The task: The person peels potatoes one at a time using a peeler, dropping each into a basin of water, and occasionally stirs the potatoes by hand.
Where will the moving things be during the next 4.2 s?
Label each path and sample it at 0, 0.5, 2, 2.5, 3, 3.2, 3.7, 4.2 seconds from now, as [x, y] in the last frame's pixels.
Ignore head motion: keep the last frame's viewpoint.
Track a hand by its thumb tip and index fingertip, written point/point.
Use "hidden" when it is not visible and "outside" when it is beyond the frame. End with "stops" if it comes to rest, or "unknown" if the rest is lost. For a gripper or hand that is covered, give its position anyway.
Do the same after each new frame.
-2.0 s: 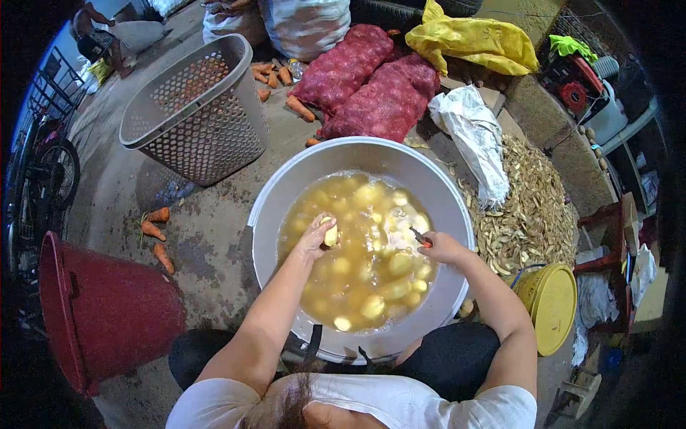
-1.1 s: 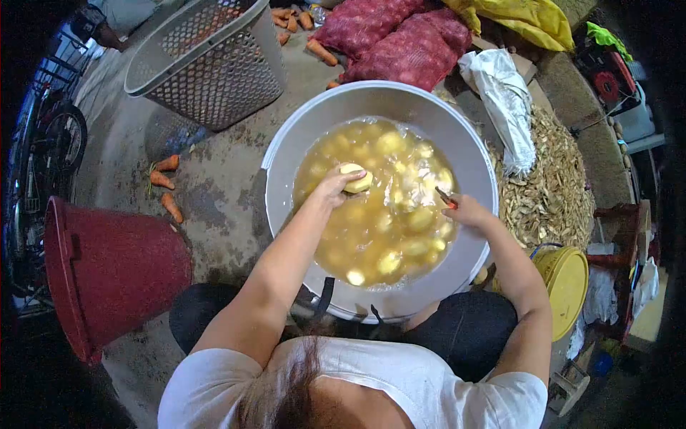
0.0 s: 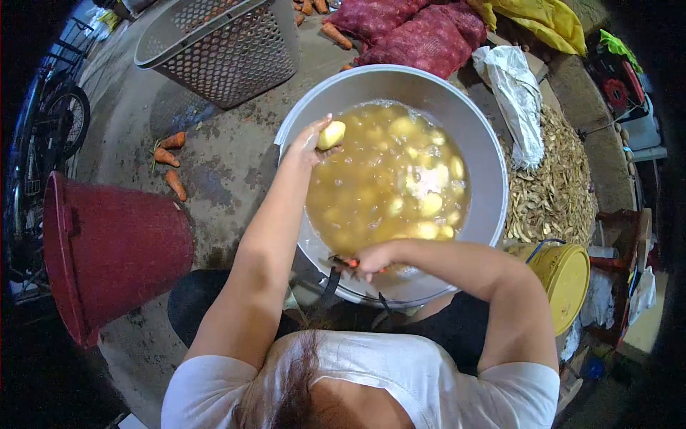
peeled yellow potato: [331, 134] [301, 123] [353, 171] [353, 151] [367, 146] [368, 146] [380, 145] [347, 137]
red-handled vegetable peeler: [346, 262] [300, 280] [383, 169] [377, 157] [390, 149] [389, 145] [403, 140] [404, 131]
left hand: [331, 114]/[336, 125] [298, 104]/[306, 113] [352, 166]/[352, 162] [336, 123]/[352, 133] [353, 121]/[360, 133] [352, 123]/[356, 140] [377, 138]/[376, 137] [325, 115]/[349, 118]
right hand: [363, 279]/[360, 275] [310, 297]/[297, 286] [371, 173]/[369, 176] [363, 154]/[359, 155] [374, 141]/[373, 152] [373, 134]/[372, 148] [394, 126]/[385, 141] [410, 109]/[392, 129]

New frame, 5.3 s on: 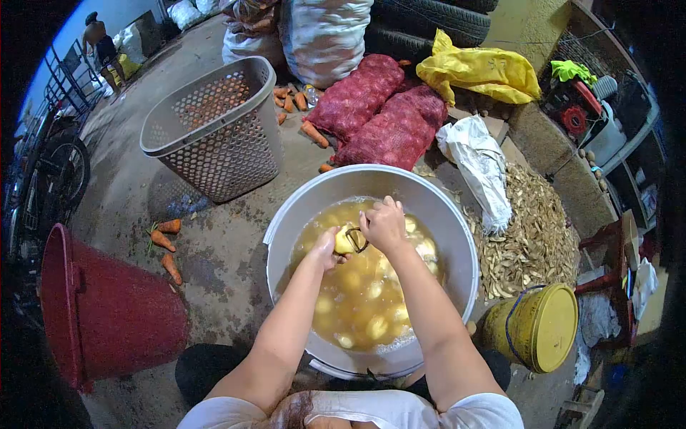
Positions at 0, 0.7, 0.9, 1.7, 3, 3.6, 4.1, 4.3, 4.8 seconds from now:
peeled yellow potato: [345, 240] [351, 246] [355, 242] [342, 258] [349, 240] [346, 237] [351, 243] [353, 241] [331, 241]
red-handled vegetable peeler: [361, 236] [368, 238] [372, 234] [358, 256] [359, 233] [396, 220] [361, 238] [366, 235] [404, 221]
left hand: [337, 226]/[351, 234] [347, 229]/[357, 238] [346, 232]/[355, 239] [346, 245]/[350, 251] [342, 224]/[355, 231] [339, 222]/[352, 230] [347, 224]/[356, 231] [350, 225]/[357, 233] [335, 234]/[334, 234]
right hand: [363, 215]/[371, 221] [371, 217]/[377, 223] [378, 214]/[385, 221] [376, 244]/[377, 244] [363, 213]/[371, 217] [404, 207]/[409, 213] [364, 218]/[370, 222] [371, 216]/[376, 220] [414, 208]/[417, 215]

